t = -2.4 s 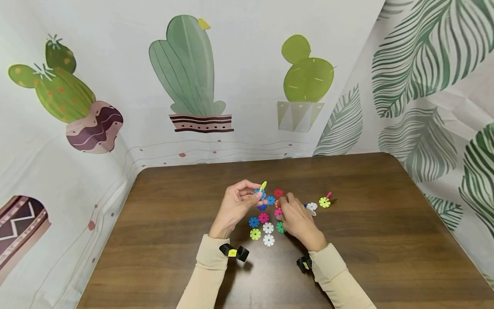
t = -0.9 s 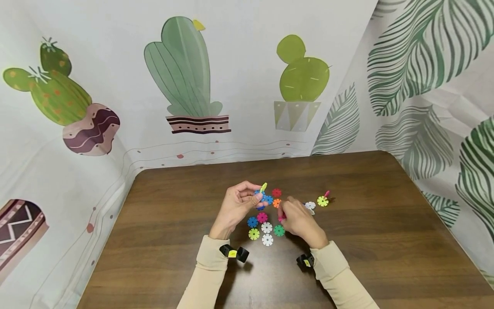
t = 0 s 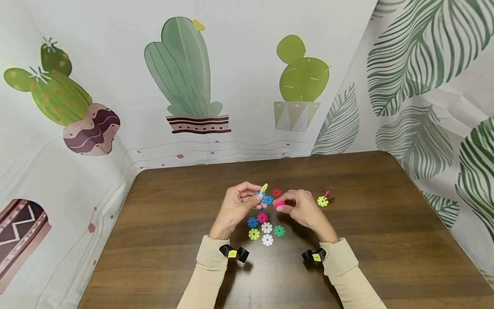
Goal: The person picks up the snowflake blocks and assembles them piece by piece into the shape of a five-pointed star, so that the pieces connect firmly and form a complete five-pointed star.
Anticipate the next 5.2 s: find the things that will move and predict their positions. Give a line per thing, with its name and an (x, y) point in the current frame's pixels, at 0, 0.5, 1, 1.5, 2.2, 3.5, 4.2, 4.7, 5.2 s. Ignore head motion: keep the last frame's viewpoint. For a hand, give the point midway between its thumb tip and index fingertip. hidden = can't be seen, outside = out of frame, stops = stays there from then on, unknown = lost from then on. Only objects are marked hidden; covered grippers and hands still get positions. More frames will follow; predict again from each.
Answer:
blue and lime joined snowflake blocks: (262, 192) (264, 193) (266, 195) (266, 195) (269, 197) (267, 196) (307, 192) stops
pink snowflake block: (279, 203) (276, 196) (274, 195) (274, 195) (275, 198) (274, 197) (312, 192) (313, 198) (314, 198)
left hand: (263, 194) (264, 194) (267, 195) (266, 195) (269, 198) (268, 196) (265, 214) (262, 217) (264, 218)
right hand: (277, 208) (277, 198) (275, 198) (276, 198) (275, 200) (275, 199) (315, 195) (316, 198) (279, 232)

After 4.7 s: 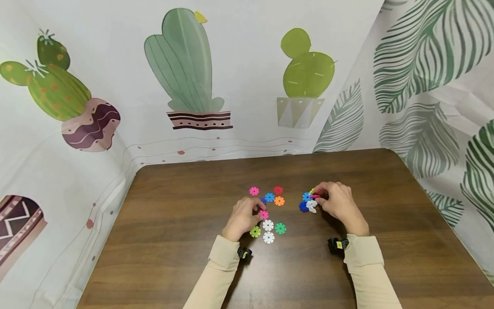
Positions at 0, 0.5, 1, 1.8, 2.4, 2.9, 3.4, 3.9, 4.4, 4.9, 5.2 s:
pink snowflake block: (263, 215) (264, 215) (263, 215) (268, 196) stops
green snowflake block: (281, 228) (280, 228) (278, 226) (277, 196) (280, 191) stops
left hand: (264, 215) (265, 216) (264, 215) (272, 198) stops
right hand: (318, 197) (281, 230) (277, 229) (276, 200) (279, 193) stops

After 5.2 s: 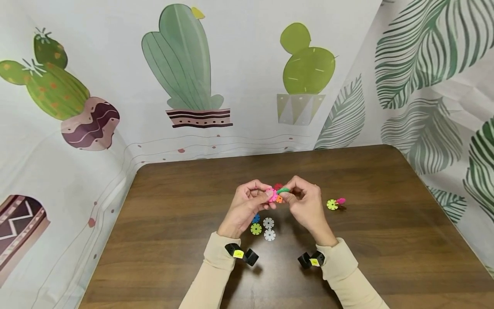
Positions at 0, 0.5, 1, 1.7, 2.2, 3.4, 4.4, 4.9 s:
pink snowflake block: (272, 195) (274, 198) (275, 198) (272, 208) (268, 195) stops
green snowflake block: (283, 191) (281, 196) (284, 194) (279, 202) (271, 187) (272, 184) stops
white snowflake block: (269, 235) (269, 235) (269, 235) (269, 235) (269, 235) (273, 229) (284, 191) (281, 193)
left hand: (272, 193) (275, 197) (277, 197) (275, 204) (268, 192) (268, 191) (273, 195) (271, 193)
right hand: (282, 194) (292, 201) (288, 199) (278, 203) (269, 224) (276, 229) (281, 194) (280, 197)

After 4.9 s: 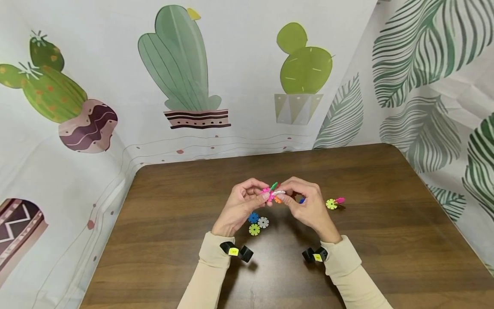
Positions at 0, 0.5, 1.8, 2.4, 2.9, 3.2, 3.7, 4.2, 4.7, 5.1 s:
pink snowflake block: (268, 195) (271, 198) (273, 198) (272, 197) (291, 187) (309, 193) stops
green snowflake block: (273, 186) (277, 189) (279, 190) (277, 188) (296, 180) (313, 186) (315, 188) hidden hidden hidden
white snowflake block: (279, 193) (281, 196) (283, 197) (280, 195) (298, 185) (315, 191) (317, 194) stops
white snowflake block: (263, 222) (263, 222) (263, 222) (263, 222) (263, 222) (263, 222) (263, 222) (263, 222) (262, 221) (273, 213)
left hand: (270, 193) (273, 198) (274, 196) (273, 196) (266, 199) (262, 210) (255, 212) (255, 217) (255, 220) (260, 223)
right hand: (278, 197) (286, 199) (287, 199) (282, 196) (300, 188) (318, 191) (318, 193) (272, 213) (266, 223) (276, 212)

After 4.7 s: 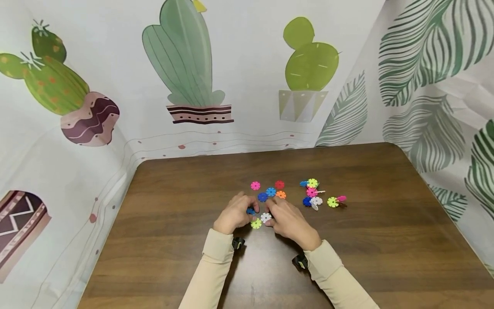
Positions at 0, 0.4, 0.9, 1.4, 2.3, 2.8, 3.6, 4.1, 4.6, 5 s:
white snowflake block: (266, 218) (276, 210) (282, 197) (283, 189) (280, 192) (280, 194) (281, 193) (267, 197) (251, 186) (249, 184)
lime snowflake block: (256, 223) (258, 221) (258, 220) (259, 220) (267, 192) (268, 194) (270, 193) (257, 200) (240, 190) (241, 192)
left hand: (257, 217) (262, 221) (262, 223) (261, 222) (271, 197) (272, 196) (275, 196) (274, 197) (258, 185) (252, 182)
right hand: (268, 220) (278, 209) (285, 198) (285, 190) (282, 192) (283, 198) (282, 195) (270, 199) (265, 196) (250, 214)

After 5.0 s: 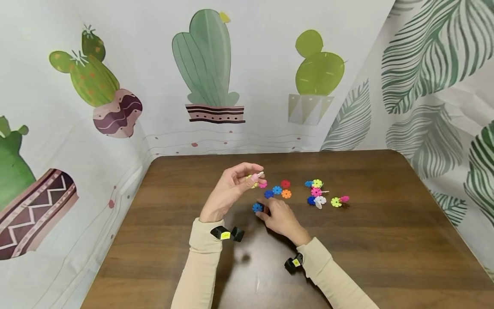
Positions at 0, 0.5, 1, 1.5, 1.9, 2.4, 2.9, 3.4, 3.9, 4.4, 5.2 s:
white snowflake block: (259, 175) (261, 172) (260, 168) (273, 173) (276, 177) (280, 180) (280, 179) (280, 178) (271, 173) (271, 176) (275, 183)
lime snowflake block: (252, 181) (254, 180) (255, 175) (266, 181) (269, 185) (274, 188) (274, 187) (274, 185) (264, 179) (261, 178) (265, 181)
blue snowflake block: (258, 208) (260, 210) (277, 187) (280, 184) (281, 185) (284, 187) (284, 187) (284, 185) (272, 182) (272, 184) (273, 191)
left hand: (262, 175) (262, 175) (259, 173) (267, 178) (271, 182) (276, 185) (277, 185) (275, 183) (265, 176) (265, 176) (270, 182)
right hand: (257, 208) (258, 211) (275, 188) (281, 184) (280, 187) (286, 187) (285, 188) (285, 187) (316, 171) (296, 180) (286, 194)

